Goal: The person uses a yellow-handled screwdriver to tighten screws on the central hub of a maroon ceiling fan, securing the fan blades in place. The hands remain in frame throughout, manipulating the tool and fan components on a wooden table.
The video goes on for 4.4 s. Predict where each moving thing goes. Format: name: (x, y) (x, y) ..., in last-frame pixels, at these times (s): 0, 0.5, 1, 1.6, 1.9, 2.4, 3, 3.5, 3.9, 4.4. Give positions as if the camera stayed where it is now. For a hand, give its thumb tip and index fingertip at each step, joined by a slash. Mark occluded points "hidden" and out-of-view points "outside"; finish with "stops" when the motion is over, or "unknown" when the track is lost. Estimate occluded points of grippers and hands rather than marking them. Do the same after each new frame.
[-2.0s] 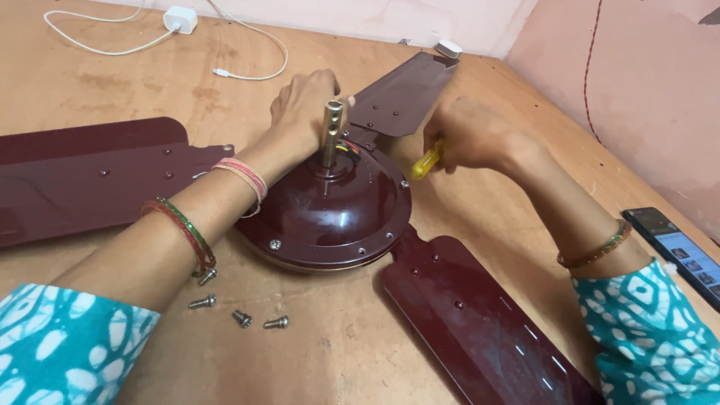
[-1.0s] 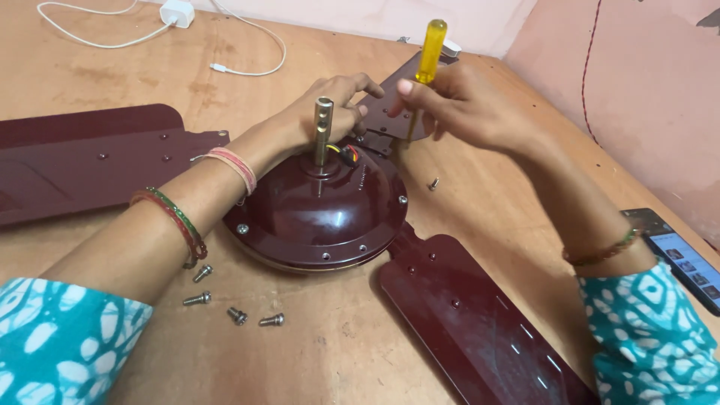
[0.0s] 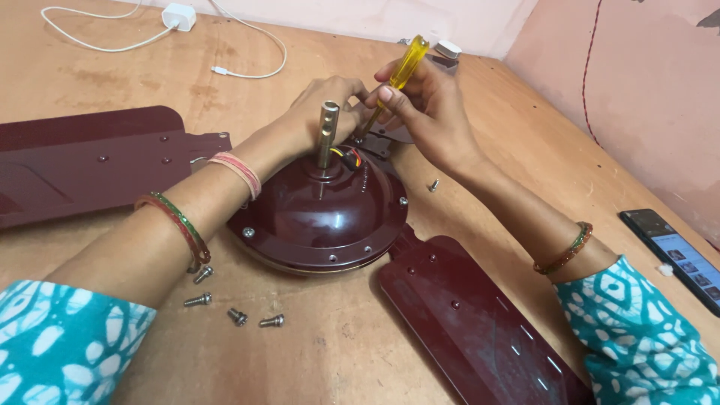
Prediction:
maroon fan blade: (396, 118) (436, 75) (436, 72) (439, 72) (440, 70) (433, 76) (430, 77) (417, 84) (403, 80) (397, 83)
left hand: (360, 109)/(363, 106) (370, 99)/(365, 112) (369, 99)/(374, 106) (373, 100)/(378, 106) (371, 107)/(377, 114) (368, 114)/(366, 121) (368, 118)/(355, 110) (376, 110)/(367, 112) (370, 118)/(368, 110) (368, 118)/(366, 117)
right hand: (382, 89)/(382, 78) (378, 98)/(374, 91) (380, 92)/(377, 88) (382, 92)/(377, 87) (380, 92)/(383, 81) (377, 97)/(379, 87) (368, 108)/(373, 93) (376, 101)/(381, 87) (373, 106)/(377, 96) (373, 105)/(377, 99)

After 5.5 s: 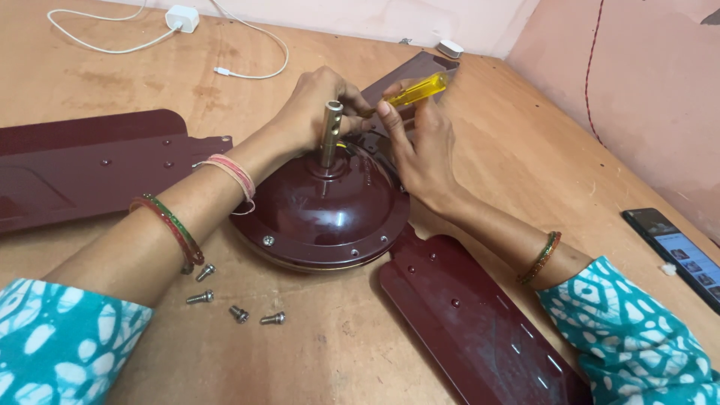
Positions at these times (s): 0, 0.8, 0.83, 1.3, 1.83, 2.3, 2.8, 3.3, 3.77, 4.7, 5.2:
left hand: (363, 126)/(364, 112) (350, 127)/(343, 119) (351, 130)/(341, 120) (348, 126)/(349, 116) (350, 131)/(347, 117) (343, 127)/(352, 113) (346, 123)/(346, 108) (344, 116)/(343, 119) (340, 119)/(357, 113) (365, 126)/(362, 124) (365, 122)/(366, 121)

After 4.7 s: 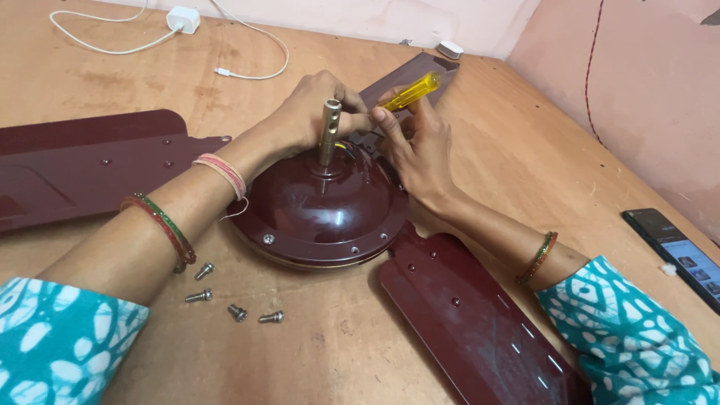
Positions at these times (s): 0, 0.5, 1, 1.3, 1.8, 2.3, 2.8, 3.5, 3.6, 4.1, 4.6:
yellow-handled screwdriver: (391, 104) (387, 105) (372, 107) (371, 109) (379, 100) (379, 108) (381, 104) (371, 112) (373, 117) (378, 106) (364, 108)
maroon fan blade: (405, 79) (403, 77) (417, 81) (418, 80) (421, 80) (423, 77) (403, 74) (409, 79) (405, 81) (399, 78) (408, 80)
left hand: (364, 127)/(361, 124) (364, 122)/(365, 121) (351, 124)/(348, 120) (359, 130)/(347, 122) (366, 122)/(366, 115) (362, 123)/(357, 113) (362, 122)/(364, 112) (357, 128)/(349, 115) (356, 128)/(349, 115) (358, 125)/(363, 112) (358, 130)/(346, 117)
right hand: (374, 108)/(386, 100) (372, 112)/(379, 102) (371, 115)/(392, 108) (367, 118)/(381, 106) (374, 110)/(387, 102) (367, 118)/(377, 99) (370, 113)/(384, 94) (363, 128)/(382, 111) (361, 127)/(376, 108) (369, 118)/(379, 100) (373, 115)/(384, 108)

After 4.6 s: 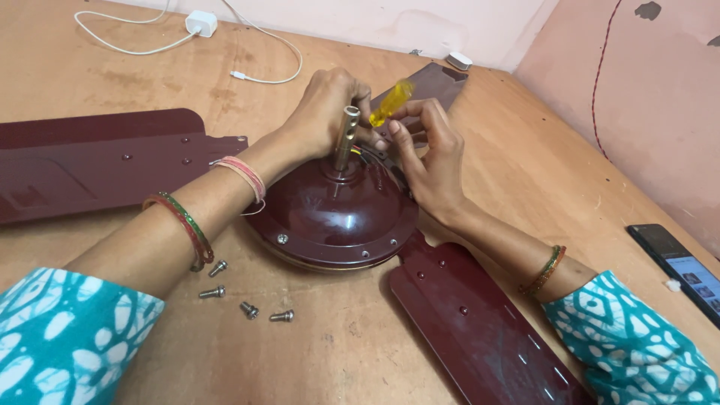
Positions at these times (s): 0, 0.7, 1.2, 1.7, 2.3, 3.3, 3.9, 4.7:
yellow-handled screwdriver: (379, 116) (394, 116) (401, 120) (409, 116) (410, 117) (429, 119) (405, 83) (415, 92)
maroon fan blade: (422, 90) (415, 88) (415, 92) (417, 90) (414, 92) (420, 92) (440, 81) (445, 86)
left hand: (370, 137)/(360, 124) (370, 136)/(371, 122) (364, 132)/(371, 125) (357, 136)/(366, 120) (357, 126)/(364, 127) (380, 111)/(385, 111) (373, 120)/(383, 119) (379, 134)/(384, 131)
right hand: (388, 123)/(399, 117) (382, 129)/(389, 110) (384, 128)/(395, 108) (393, 121)/(405, 106) (391, 122)/(405, 111) (405, 111)/(414, 121) (392, 65)/(390, 117) (416, 66)/(403, 116)

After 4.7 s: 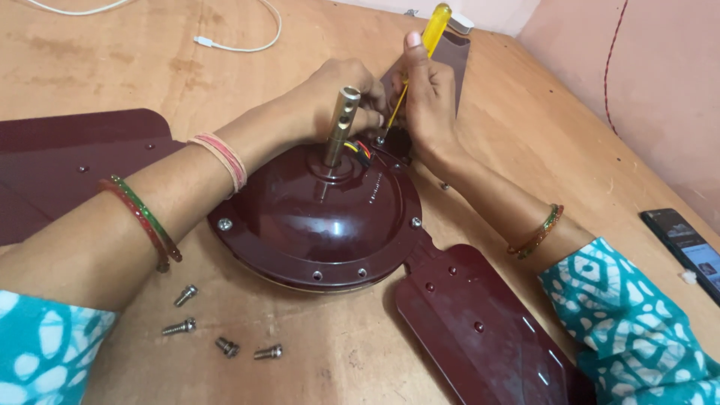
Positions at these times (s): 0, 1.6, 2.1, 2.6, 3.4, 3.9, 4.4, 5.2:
yellow-handled screwdriver: (414, 70) (409, 77) (409, 80) (407, 83) (402, 88) (403, 83) (405, 84) (402, 78)
maroon fan blade: (448, 63) (428, 104) (421, 104) (417, 108) (406, 115) (403, 110) stops
left hand: (373, 117)/(378, 115) (389, 124)/(379, 122) (395, 131)/(375, 120) (396, 117)/(385, 115) (387, 120)/(379, 113) stops
right hand: (417, 39)/(400, 97) (436, 10)/(444, 18) unknown

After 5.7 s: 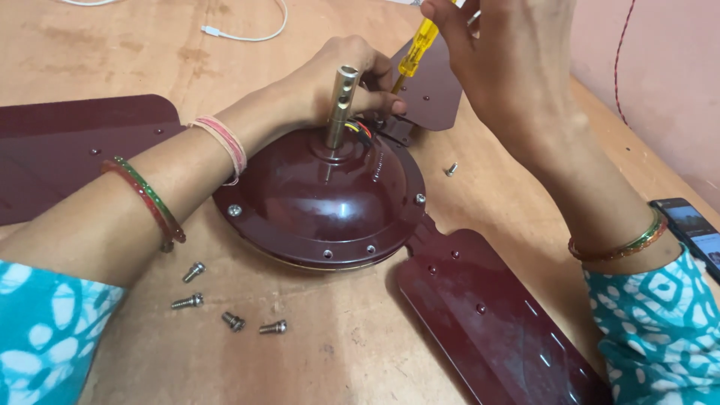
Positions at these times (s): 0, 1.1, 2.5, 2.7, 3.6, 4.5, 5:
yellow-handled screwdriver: (411, 61) (417, 60) (415, 57) (412, 58) (386, 43) (419, 49) (419, 51)
maroon fan blade: (430, 90) (433, 88) (434, 87) (432, 86) (422, 70) (453, 45) (458, 42)
left hand: (398, 110)/(381, 102) (388, 120)/(379, 100) (397, 118)/(381, 105) (394, 116)/(381, 104) (399, 120)/(372, 102) (396, 102)/(379, 105) (396, 103)/(381, 106)
right hand: (439, 3)/(452, 1) (442, 14)/(453, 3) (423, 16)/outside (427, 21)/outside (375, 69)/(384, 45) (415, 48)/(408, 51) (413, 52)/(404, 53)

